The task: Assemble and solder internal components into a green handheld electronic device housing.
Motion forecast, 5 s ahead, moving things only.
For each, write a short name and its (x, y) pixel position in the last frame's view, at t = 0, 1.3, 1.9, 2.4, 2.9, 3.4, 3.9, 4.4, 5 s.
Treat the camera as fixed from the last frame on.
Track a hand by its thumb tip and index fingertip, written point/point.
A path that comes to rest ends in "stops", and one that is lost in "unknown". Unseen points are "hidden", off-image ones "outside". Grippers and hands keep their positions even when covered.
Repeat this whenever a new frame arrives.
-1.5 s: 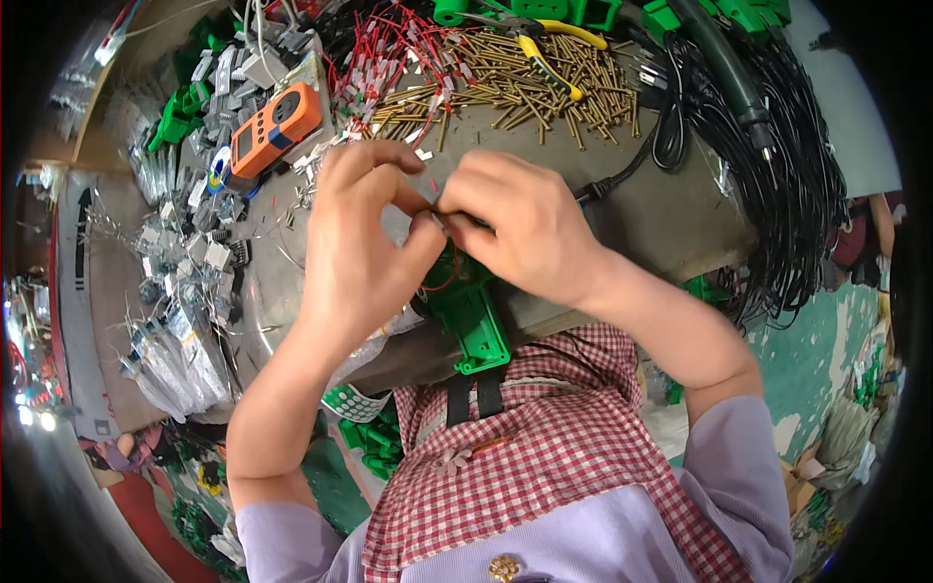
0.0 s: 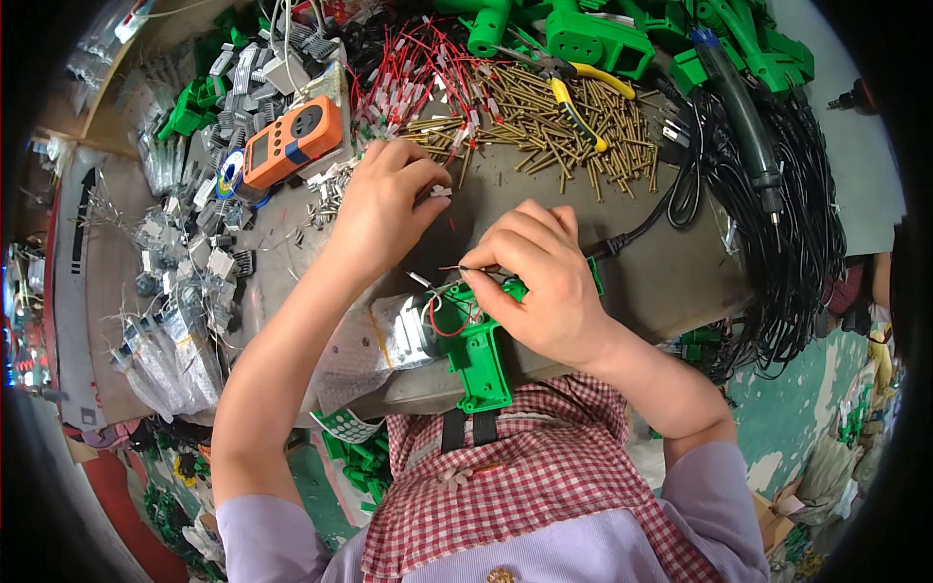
small white insulating sleeve: (440, 191) (423, 237) (471, 257) (480, 265) (491, 255) (502, 245) (473, 266) (464, 253) (464, 253)
gray finned heat sink: hidden hidden hidden hidden hidden (246, 263) (265, 286) (459, 426) (493, 394)
red wire: (436, 324) (437, 326) (434, 322) (433, 320) (458, 309) (481, 300) (463, 321) stops
left hand: (434, 195)/(432, 182) (427, 247)/(419, 214) (443, 260)/(456, 245) (449, 267)/(454, 249) (467, 266)/(461, 249) (235, 272)/(233, 250) (237, 300)/(255, 254) (442, 422)/(473, 420) (429, 370)/(395, 297)
right hand: (474, 279)/(486, 273) (466, 266)/(479, 259) (476, 289)/(496, 268) (485, 285)/(498, 273) (486, 278)/(489, 264) (503, 257)/(491, 234) (489, 301)/(475, 278) (491, 474)/(452, 454) (499, 423)/(482, 368)

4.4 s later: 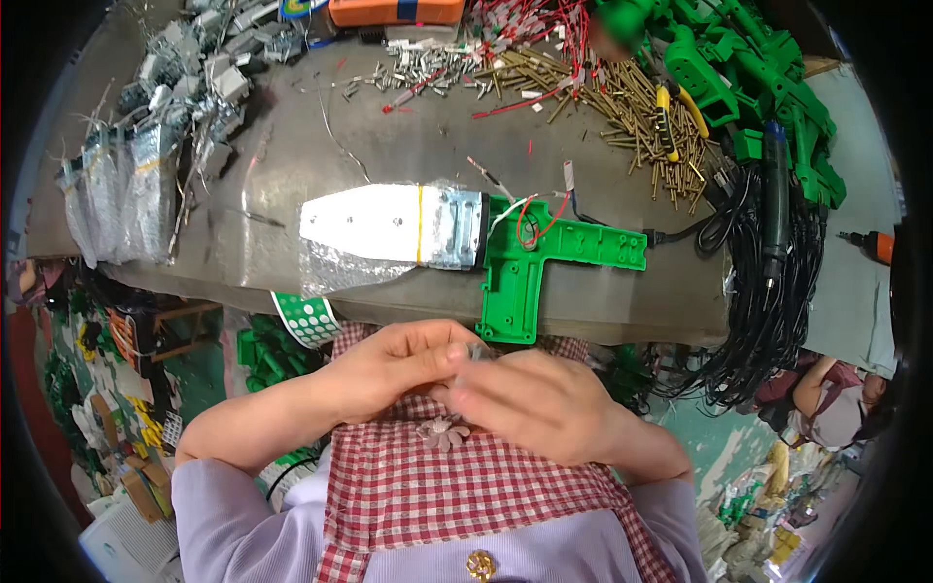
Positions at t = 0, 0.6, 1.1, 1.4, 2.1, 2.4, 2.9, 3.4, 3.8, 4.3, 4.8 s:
gray finned heat sink: (475, 354) (503, 328) (500, 321) (498, 320) (490, 315) (486, 313) stops
left hand: (459, 344)/(484, 353) (442, 286)/(454, 191) (439, 281)/(451, 194) (443, 272)/(455, 190) (436, 262)/(440, 178) (214, 198)/(226, 171) (147, 22)/(163, 15) outside unknown
right hand: (488, 418)/(465, 384) (502, 365)/(513, 300) (503, 362)/(513, 299) (498, 350)/(512, 297) (410, 393)/(400, 361) (407, 366)/(401, 348) (380, 255)/(380, 229) (330, 115)/(337, 96) (283, 29)/(295, 25) outside (320, 106)/(317, 75)

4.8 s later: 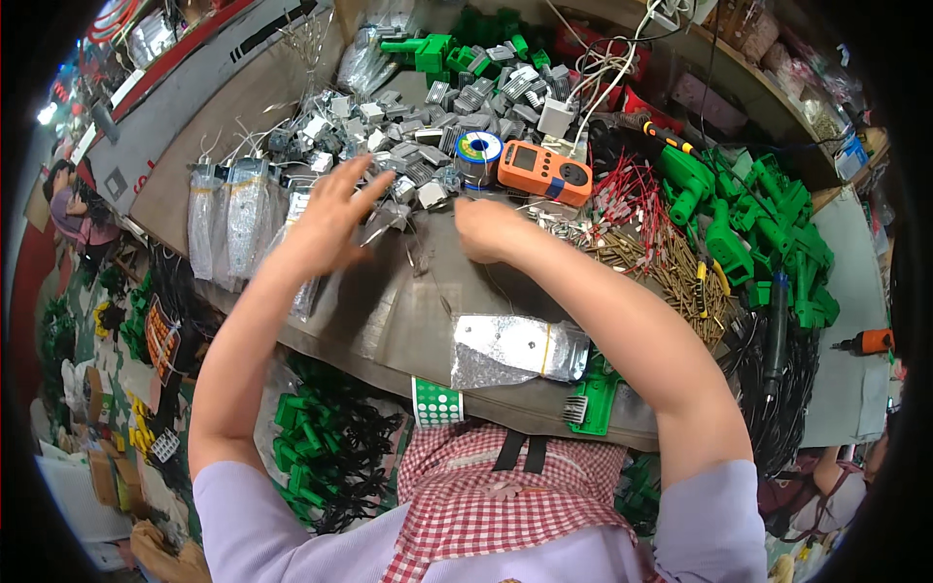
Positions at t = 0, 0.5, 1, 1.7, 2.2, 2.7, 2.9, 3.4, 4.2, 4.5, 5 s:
left hand: (356, 242)/(373, 175) (354, 103)/(359, 127) (370, 99)/(356, 107) (519, 414)/(541, 396) (557, 407)/(588, 379) (540, 383)/(576, 324) (538, 380)/(576, 311) (526, 378)/(563, 308) (530, 379)/(553, 306) (526, 378)/(552, 304) (537, 379)/(566, 311)
right hand: (458, 239)/(453, 209) (441, 160)/(441, 143) (422, 200)/(432, 204) (616, 431)/(591, 405) (658, 434)/(649, 414) (665, 420)/(657, 403) (658, 409)/(647, 392) (654, 402)/(646, 383) (650, 408)/(643, 389) (620, 403)/(615, 383) (591, 396)/(592, 370)

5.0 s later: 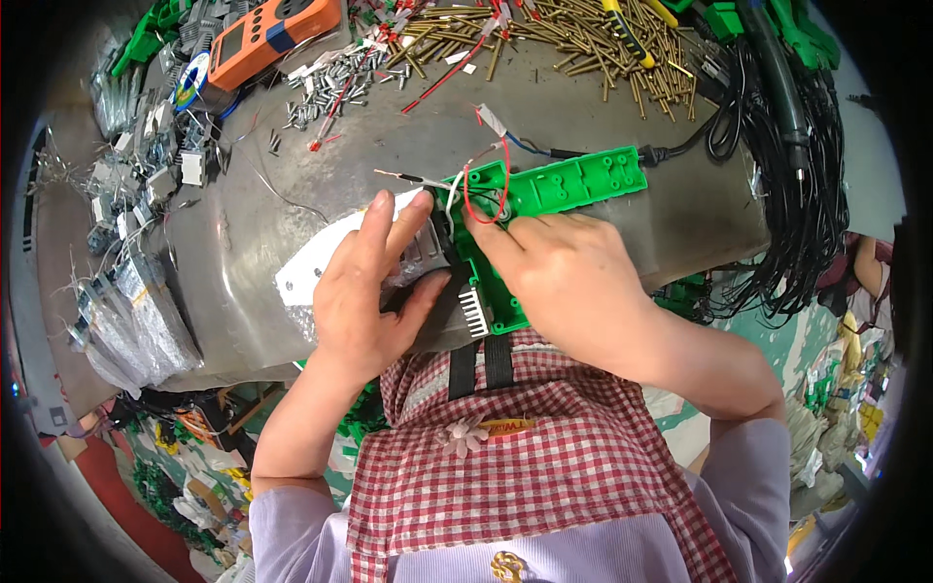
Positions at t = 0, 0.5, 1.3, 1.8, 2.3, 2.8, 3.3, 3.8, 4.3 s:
metal and white ceramic thermostat with lead: hidden hidden (589, 316) (546, 292) (493, 302) (493, 281) (494, 292) stops
thin solder wire: (290, 201) (290, 201) (290, 201) (290, 201) (290, 201) (309, 174) (341, 133) (389, 120) (429, 112)
left hand: (433, 276)/(380, 185) (435, 285)/(418, 227) (485, 334)/(500, 303) (483, 326)/(516, 229) (485, 331)/(488, 263) (283, 205)/(281, 192) (295, 169)/(284, 155) (297, 144)/(287, 129) (383, 117)/(373, 92)
right hand: (519, 270)/(502, 229) (534, 305)/(501, 233) (603, 311)/(580, 330) (555, 310)/(552, 255) (527, 299)/(522, 255) (509, 309)/(495, 243) (399, 178)/(370, 108) outside/(396, 11) unknown

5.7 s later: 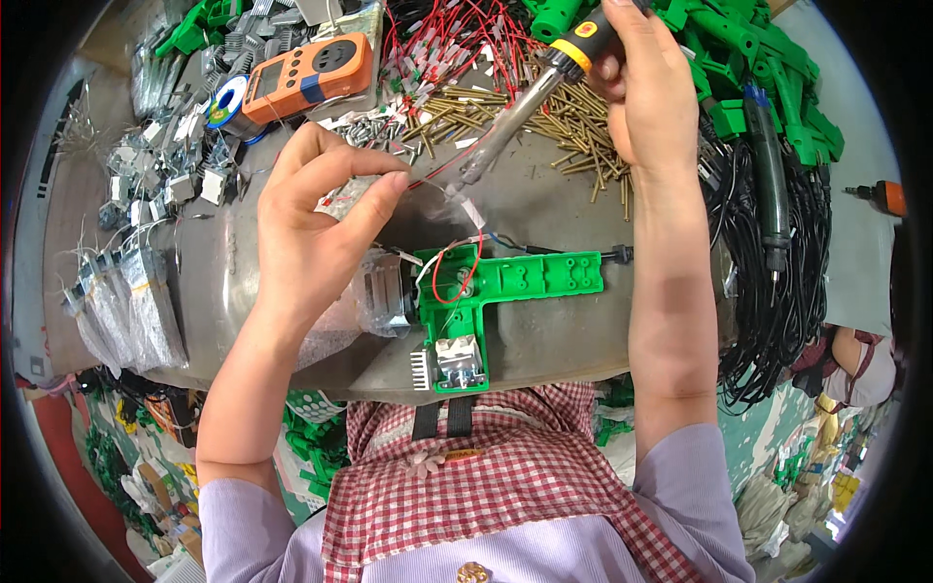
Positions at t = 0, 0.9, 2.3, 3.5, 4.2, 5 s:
thin solder wire: (430, 184) (433, 232) (396, 221) (444, 327) (279, 241) (279, 241)
black and yellow soldering iron: (574, 51) (538, 72) (479, 55) (552, 232) (562, 236) (560, 238)
white-sleeved lead wire: (410, 258) (410, 258) (410, 258) (410, 258) (411, 253) (436, 306)
left hand: (396, 187)/(392, 170) (399, 228)/(395, 211) (356, 234)/(349, 223) (411, 342)/(405, 328) (368, 268)/(398, 230) (429, 320)/(432, 299)
right hand: outside/(602, 20) (562, 6)/(549, 27) outside/(525, 17) (647, 144)/(622, 154) (643, 156)/(622, 164) (642, 160)/(618, 169)

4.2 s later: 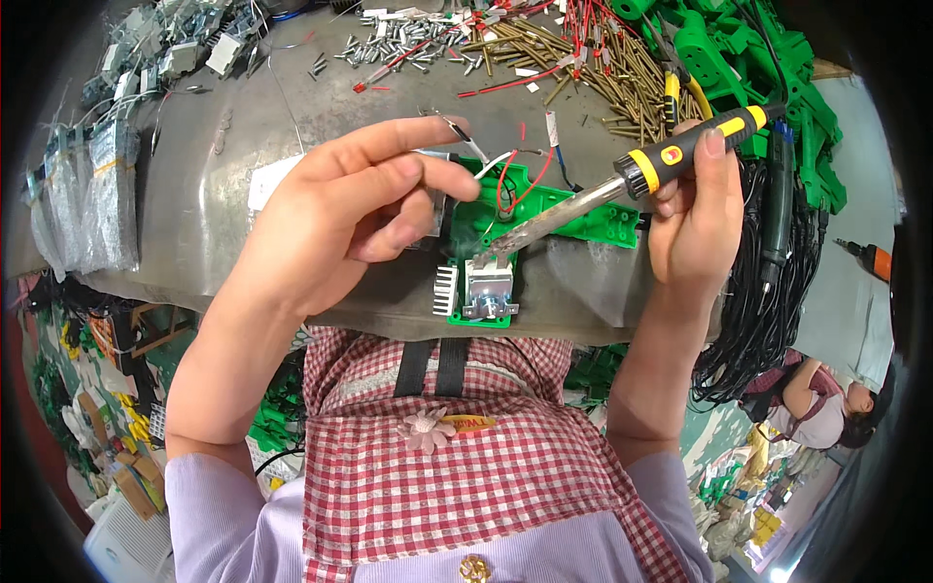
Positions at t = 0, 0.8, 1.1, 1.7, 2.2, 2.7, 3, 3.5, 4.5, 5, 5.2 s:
white-sleeved lead wire: (474, 147) (471, 221) (470, 218) (475, 232) (473, 232) (473, 196) stops
left hand: (412, 156)/(448, 128) (453, 238)/(462, 214) (451, 236)/(458, 210) (455, 243)/(463, 223) (459, 242)/(468, 222) (458, 246)/(467, 226) (455, 247)/(468, 230) (454, 250)/(467, 231) (452, 251)/(466, 233) (450, 246)/(473, 223) (450, 247)/(474, 225)
right hand: (710, 132)/(684, 134) (710, 134)/(681, 136) (710, 135)/(681, 135) (715, 138)/(686, 137) (724, 143)/(697, 140) (718, 151)/(693, 151) (715, 153)/(692, 151) unknown

